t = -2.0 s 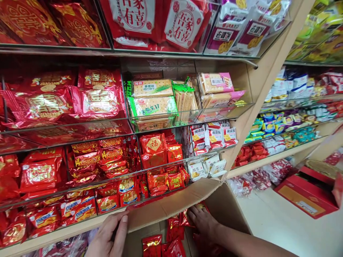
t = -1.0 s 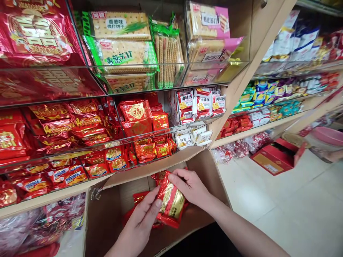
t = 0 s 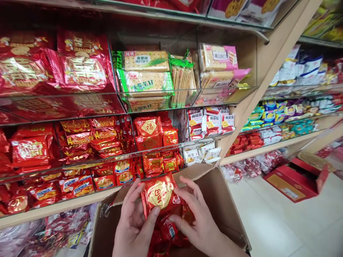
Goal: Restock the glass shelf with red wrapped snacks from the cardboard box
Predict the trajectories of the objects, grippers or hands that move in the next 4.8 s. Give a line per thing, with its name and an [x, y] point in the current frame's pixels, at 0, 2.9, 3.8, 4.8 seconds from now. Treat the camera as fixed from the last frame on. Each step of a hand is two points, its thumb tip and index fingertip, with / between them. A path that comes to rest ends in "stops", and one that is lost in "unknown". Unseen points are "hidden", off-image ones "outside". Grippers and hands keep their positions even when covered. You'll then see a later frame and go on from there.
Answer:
red snack packet with gold emblem: [160, 196] [150, 130] [150, 130] hidden
red snack packet with gold emblem: hidden [191, 206] [178, 230] [147, 130]
left hand: [159, 208]/[144, 185] [117, 205]/[114, 194] [175, 215]/[180, 205] [110, 192]/[108, 184]
right hand: [174, 216]/[173, 192] [189, 200]/[187, 199] [172, 203]/[171, 207] [163, 125]/[157, 117]

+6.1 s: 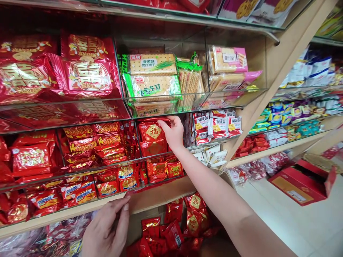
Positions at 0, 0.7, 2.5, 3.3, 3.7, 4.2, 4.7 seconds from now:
red snack packet with gold emblem: [195, 203] [195, 203] [192, 203] [194, 219] [179, 208] [189, 145] [153, 134]
left hand: [127, 211]/[129, 201] [162, 134]/[157, 122] [154, 213]/[161, 202] [192, 215]/[192, 201] [177, 207]/[173, 199] [132, 196]/[128, 185] [128, 193]/[127, 186]
right hand: [160, 120]/[165, 117] [162, 121]/[166, 119] [194, 212]/[187, 194] [202, 202]/[203, 209] [192, 212]/[187, 199] [193, 151]/[195, 143] [161, 131]/[164, 124]

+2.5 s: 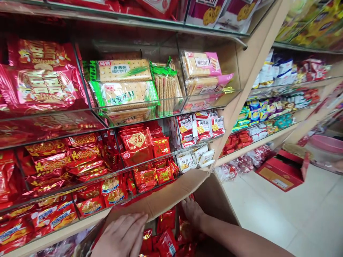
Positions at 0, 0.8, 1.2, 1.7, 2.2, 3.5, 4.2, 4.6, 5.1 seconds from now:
red snack packet with gold emblem: [185, 208] [182, 231] [166, 221] [174, 151] [137, 143] [136, 140] [135, 142] [135, 142] [135, 140]
left hand: [139, 232]/[147, 218] [178, 228]/[179, 212] [161, 223]/[159, 212] [110, 219]/[107, 205] [107, 214]/[107, 205] [124, 159]/[124, 156] [128, 157]/[133, 142] [135, 157]/[131, 141] [138, 152]/[131, 134]
right hand: [187, 218]/[179, 200] [188, 212]/[189, 220] [176, 227]/[172, 212] [176, 158]/[179, 149] [144, 139]/[147, 132] [145, 135]/[147, 129] [141, 135]/[144, 130] [144, 138]/[144, 139] [143, 149]/[141, 139]

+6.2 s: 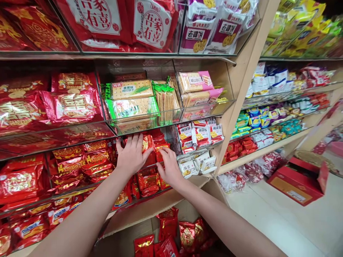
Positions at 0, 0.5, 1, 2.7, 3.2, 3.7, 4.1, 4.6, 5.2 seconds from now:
red snack packet with gold lettering: hidden hidden [177, 227] [161, 133] [159, 136] stops
red snack packet with gold lettering: hidden hidden hidden hidden hidden hidden [184, 251] [174, 251] [170, 245]
left hand: [151, 148]/[144, 133] [150, 157]/[144, 141] [137, 240]/[148, 228] [127, 198]/[127, 194] [130, 201]/[131, 197] [132, 203]/[133, 197] [135, 205]/[136, 200] [132, 249]/[135, 230] [160, 251]/[160, 239]
right hand: [160, 163]/[158, 150] [183, 210]/[177, 209] [178, 228]/[176, 221] [165, 134]/[166, 133] [158, 126]/[157, 121] [165, 143]/[164, 137] [184, 251]/[178, 243] [185, 253]/[179, 251] [185, 234]/[177, 236]

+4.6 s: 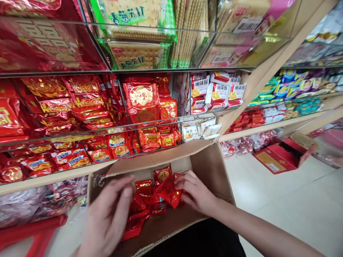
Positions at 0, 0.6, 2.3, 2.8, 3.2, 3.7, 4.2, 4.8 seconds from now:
red snack packet with gold lettering: [169, 191] [168, 186] hidden [162, 91] [163, 89] stops
red snack packet with gold lettering: hidden hidden [139, 184] [139, 184] [139, 184] [139, 184] [146, 193] [159, 184]
left hand: [131, 186]/[132, 173] [158, 190]/[158, 182] [126, 156]/[126, 149] [127, 157]/[126, 151] [127, 157]/[127, 150] [129, 158]/[130, 153] [119, 161]/[123, 153] [146, 170]/[150, 172]
right hand: [179, 192]/[174, 191] [184, 180]/[175, 181] unknown

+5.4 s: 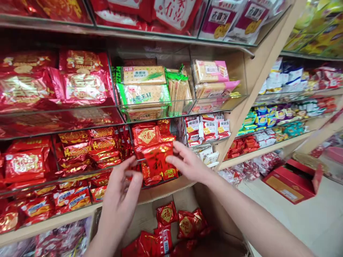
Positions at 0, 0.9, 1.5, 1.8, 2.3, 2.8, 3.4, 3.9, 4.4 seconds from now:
red snack packet with gold lettering: [159, 161] [168, 126] [164, 129] [166, 129] [166, 128] [166, 128] [166, 128] hidden hidden
red snack packet with gold lettering: [137, 256] [137, 256] [137, 256] [137, 256] outside [175, 223] [170, 232] [168, 128] [165, 130]
left hand: [139, 176]/[137, 165] [131, 192]/[130, 189] [138, 192]/[138, 186] [138, 228]/[139, 225] [156, 235]/[154, 232] [161, 214]/[164, 211] [165, 217]/[165, 214] [124, 189]/[122, 190] [126, 190]/[124, 191]
right hand: [166, 156]/[163, 148] [173, 123]/[174, 125] [162, 126]/[164, 121] [167, 129]/[172, 118] [191, 211]/[183, 204] [181, 201]/[184, 212] [175, 228]/[168, 211] [176, 131]/[174, 126] [168, 130]/[167, 128]

